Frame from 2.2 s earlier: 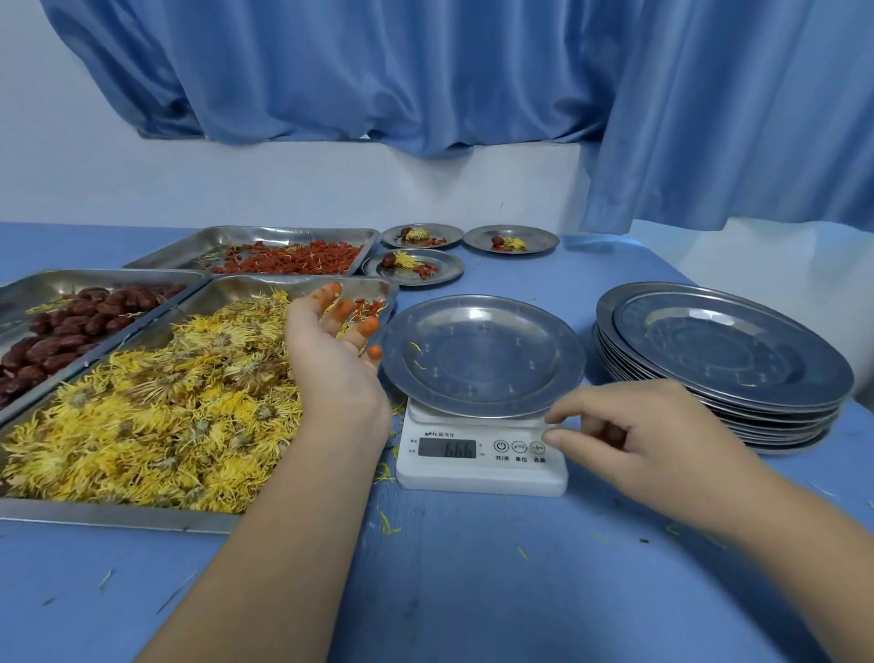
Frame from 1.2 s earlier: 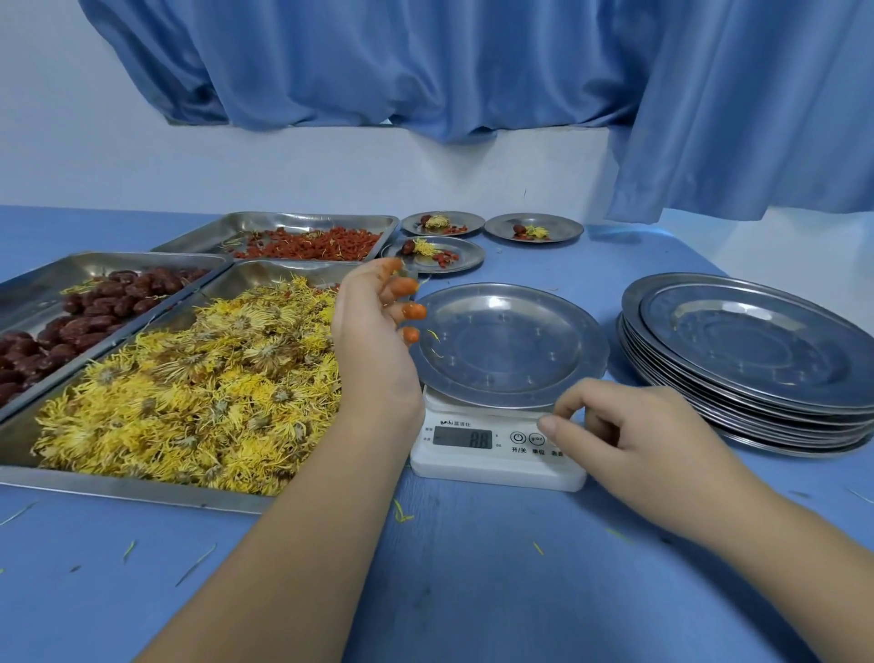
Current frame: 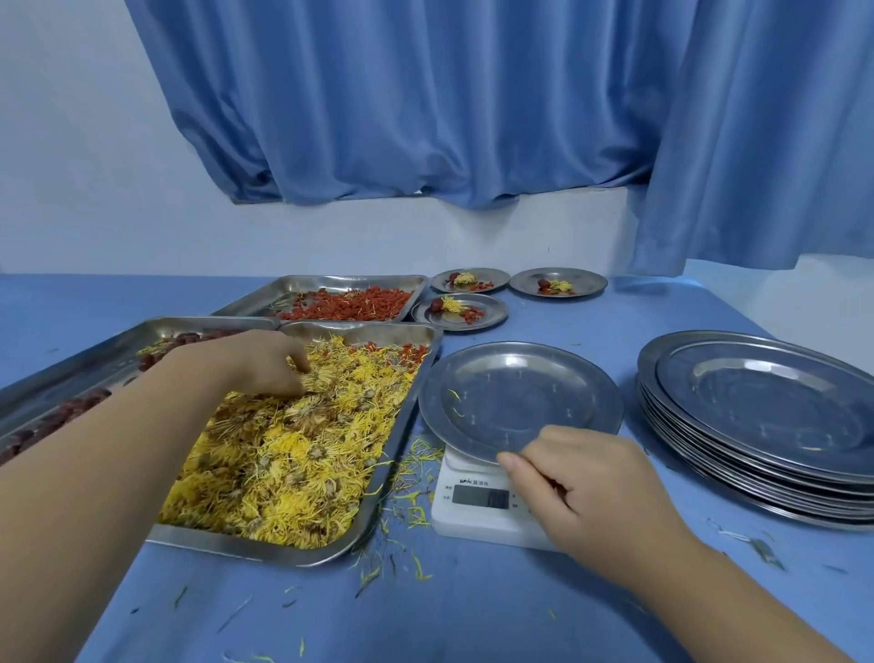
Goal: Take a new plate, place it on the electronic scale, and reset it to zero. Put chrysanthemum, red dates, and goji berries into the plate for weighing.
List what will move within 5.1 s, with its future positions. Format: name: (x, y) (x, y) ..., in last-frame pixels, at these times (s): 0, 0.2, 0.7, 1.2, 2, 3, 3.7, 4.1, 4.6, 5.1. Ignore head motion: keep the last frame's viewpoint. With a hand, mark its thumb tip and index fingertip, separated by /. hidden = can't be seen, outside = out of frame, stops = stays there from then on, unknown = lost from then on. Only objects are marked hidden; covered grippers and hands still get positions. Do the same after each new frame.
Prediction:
yellow chrysanthemum flower: hidden (310, 361) (300, 321) (337, 329) (370, 330) (527, 408) stops
left hand: (303, 385)/(308, 367) (300, 368)/(316, 353) (296, 319)/(324, 315) (342, 325)/(366, 317) (374, 319)/(401, 308) (534, 351)/(532, 364) (257, 280)/(269, 291) (188, 357)/(221, 351) (193, 366)/(223, 357) (272, 317)/(287, 312)
right hand: (513, 447)/(554, 491) (521, 443)/(561, 488) (526, 444)/(566, 490) (530, 442)/(574, 490) (532, 441)/(579, 490) (548, 426)/(596, 480) (374, 450)/(374, 420) (370, 455)/(369, 437) (372, 453)/(370, 441) (379, 436)/(375, 427)

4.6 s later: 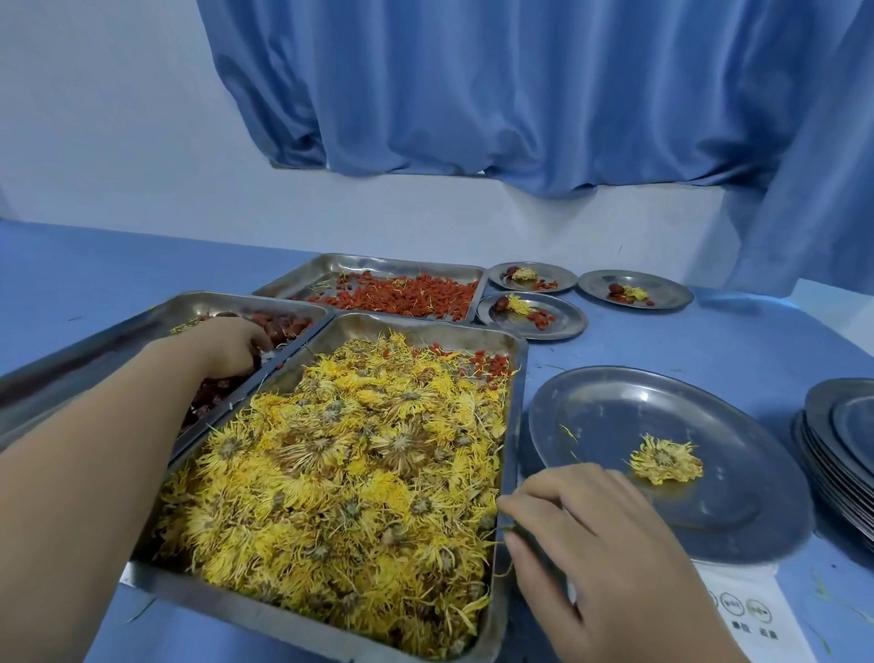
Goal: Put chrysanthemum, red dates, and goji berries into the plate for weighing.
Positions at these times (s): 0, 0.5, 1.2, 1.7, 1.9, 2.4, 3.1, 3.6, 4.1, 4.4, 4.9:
dried red date: hidden (343, 316) (735, 490) stops
pinch of goji berries: hidden hidden hidden hidden hidden hidden hidden hidden (427, 302) (444, 287) (588, 388)
left hand: (238, 356)/(269, 347) (344, 313)/(362, 309) (590, 374)/(607, 376) (615, 385)/(635, 385) (583, 371)/(603, 372) (410, 284)/(415, 289) (408, 309)/(411, 315) (411, 309)/(428, 313) (429, 300)/(439, 298) (454, 288)/(461, 278) (633, 379)/(641, 379)
right hand: (510, 526)/(496, 502) (537, 515)/(516, 493) (798, 417)/(793, 416) outside (799, 373)/(780, 388) (613, 322)/(617, 345) (620, 317)/(625, 346) (617, 316)/(630, 347) (625, 310)/(636, 340) (649, 288)/(650, 322) (772, 217)/(770, 258)

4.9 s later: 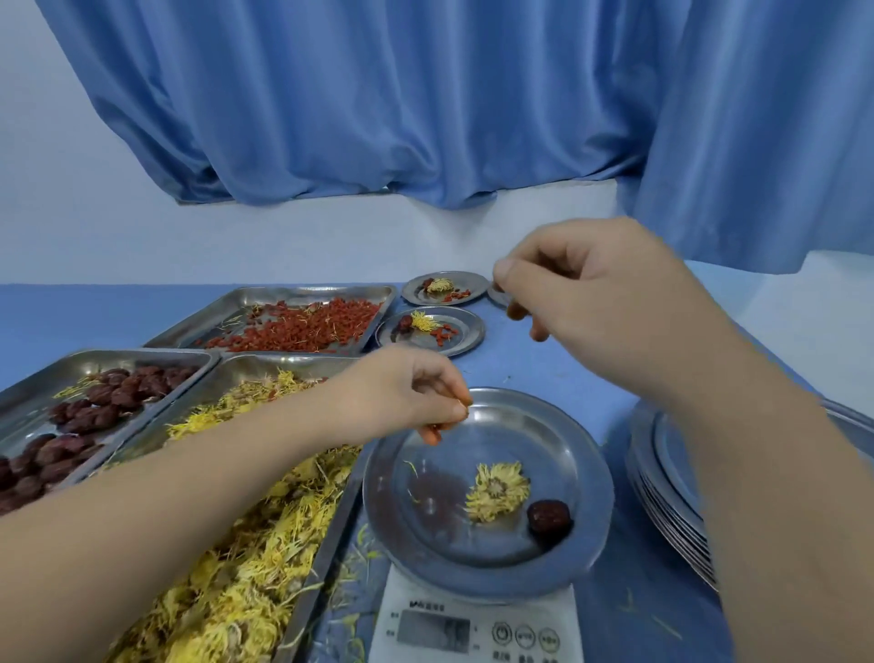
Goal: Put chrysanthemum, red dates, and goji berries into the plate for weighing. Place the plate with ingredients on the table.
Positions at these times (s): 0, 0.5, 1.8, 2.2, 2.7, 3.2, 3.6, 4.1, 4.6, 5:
round steel plate: (488, 493) (488, 493) (488, 493) (488, 493) (488, 493) (491, 475) (495, 382) (547, 343) stops
pinch of goji berries: (444, 414) (447, 423) (441, 431) (520, 347) stops
left hand: (459, 409)/(466, 409) (453, 422)/(486, 410) (423, 448)/(436, 415) (446, 460)/(445, 420) (388, 416)/(404, 396) (348, 396)/(368, 382) (308, 390)/(352, 370) (290, 390)/(345, 371) (303, 391)/(353, 376) (334, 397)/(369, 400)
right hand: (495, 259)/(502, 299) (573, 441)/(579, 479) (609, 543)/(597, 561) (612, 536)/(601, 550) (584, 535)/(605, 548) (582, 535)/(596, 521) (548, 420)/(553, 411) (565, 368)/(576, 350) (533, 369)/(552, 352) (530, 387)/(527, 379)

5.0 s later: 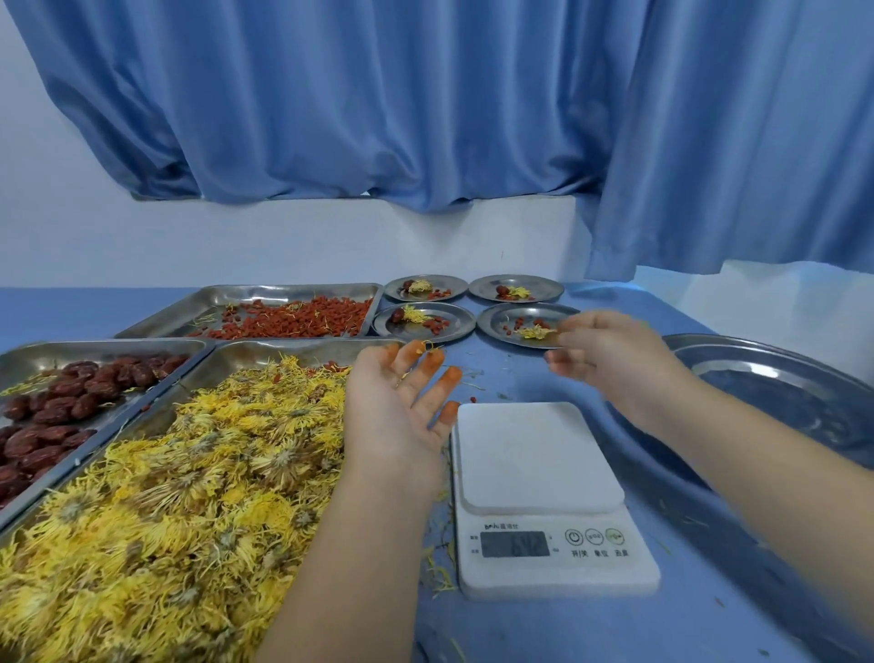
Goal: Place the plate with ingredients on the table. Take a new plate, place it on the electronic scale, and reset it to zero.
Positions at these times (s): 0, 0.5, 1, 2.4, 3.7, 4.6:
ridged steel plate: (772, 396) (772, 396) (755, 399) (538, 421) stops
left hand: (400, 342)/(435, 343) (436, 350)/(466, 354) (440, 356)/(464, 360) (445, 347)/(448, 343) (466, 365)/(484, 366) (337, 337)/(354, 339)
right hand: (559, 340)/(555, 333) (718, 437)/(708, 415) (725, 442)/(722, 425) (653, 509)/(656, 521) (626, 578)/(625, 540) (577, 486)/(603, 519)

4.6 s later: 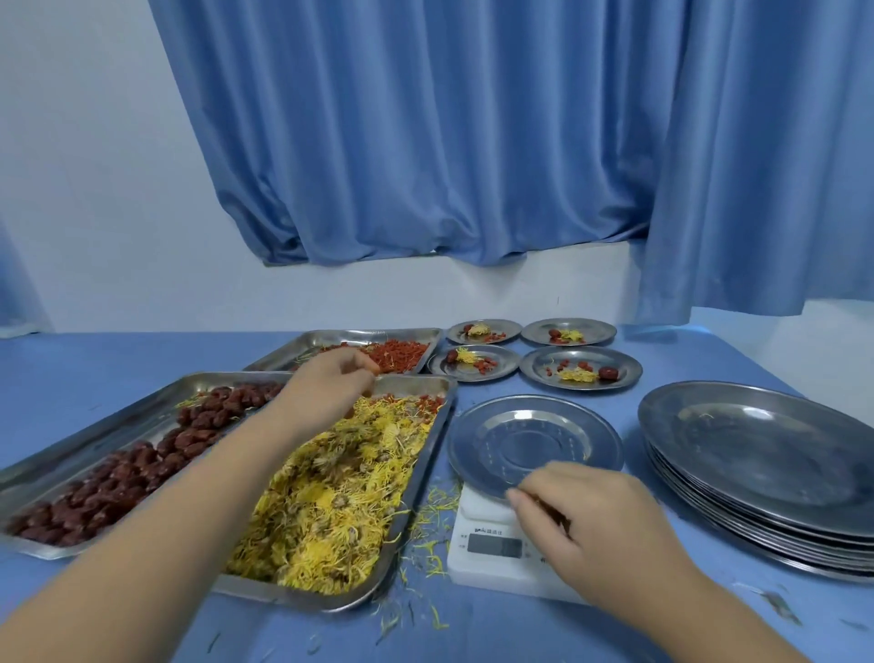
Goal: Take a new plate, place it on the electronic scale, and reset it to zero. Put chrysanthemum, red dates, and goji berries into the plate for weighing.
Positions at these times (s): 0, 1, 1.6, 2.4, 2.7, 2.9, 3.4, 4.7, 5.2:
yellow chrysanthemum flower: hidden (387, 388) (522, 450) stops
dried red date: hidden hidden hidden hidden hidden hidden (237, 387) (489, 454) (489, 454)
left hand: (373, 374)/(385, 376) (394, 379)/(395, 389) (525, 400)/(522, 408) (244, 366)/(245, 385) (207, 427)/(236, 415) (200, 440)/(237, 429) (253, 388)/(256, 392) (363, 353)/(367, 351) (385, 368)/(378, 375)
right hand: (516, 491)/(545, 524) (537, 516)/(577, 550) (539, 517)/(574, 551) (390, 536)/(420, 555) (397, 521)/(421, 545) (397, 522)/(421, 546) (417, 490)/(446, 525) (500, 357)/(518, 380) (505, 368)/(528, 391)

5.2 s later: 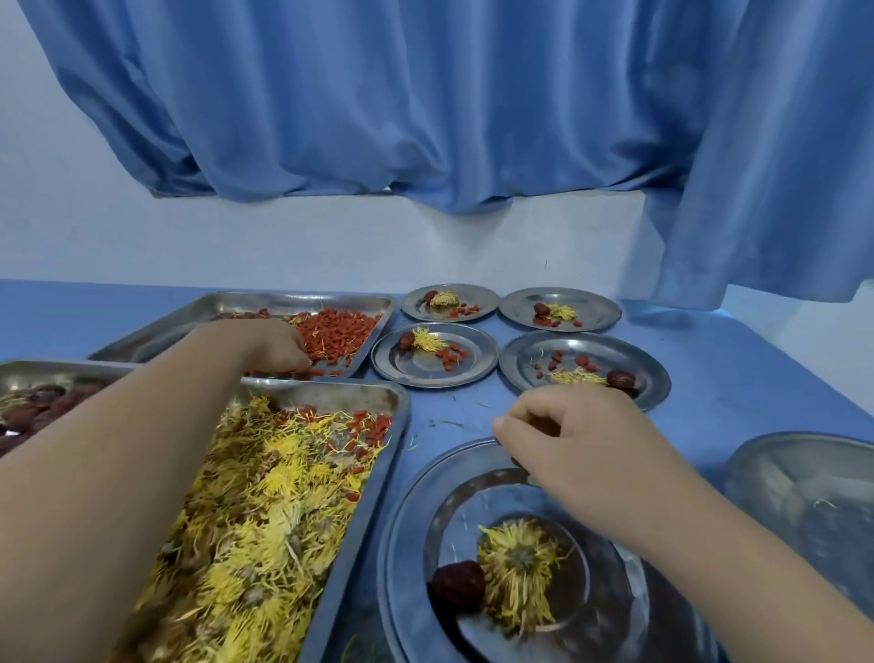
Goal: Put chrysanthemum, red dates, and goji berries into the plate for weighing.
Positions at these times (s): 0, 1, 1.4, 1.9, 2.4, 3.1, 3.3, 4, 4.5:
pinch of goji berries: hidden hidden hidden (321, 345) (435, 374) (515, 485) (501, 503) (482, 519) (482, 519)
left hand: (307, 362)/(298, 370) (326, 363)/(339, 374) (305, 340)/(326, 346) (306, 342)/(329, 345) (432, 384)/(450, 377) (524, 467)/(556, 445) (512, 477)/(525, 472) (475, 475)/(483, 473) (482, 472)/(512, 435)
right hand: (493, 413)/(531, 453) (497, 404)/(538, 443) (498, 402)/(530, 443) (502, 388)/(533, 436) (559, 334)/(570, 373) (618, 308)/(605, 332) (603, 312)/(596, 339) (546, 369)/(571, 409) (553, 471)/(577, 498)

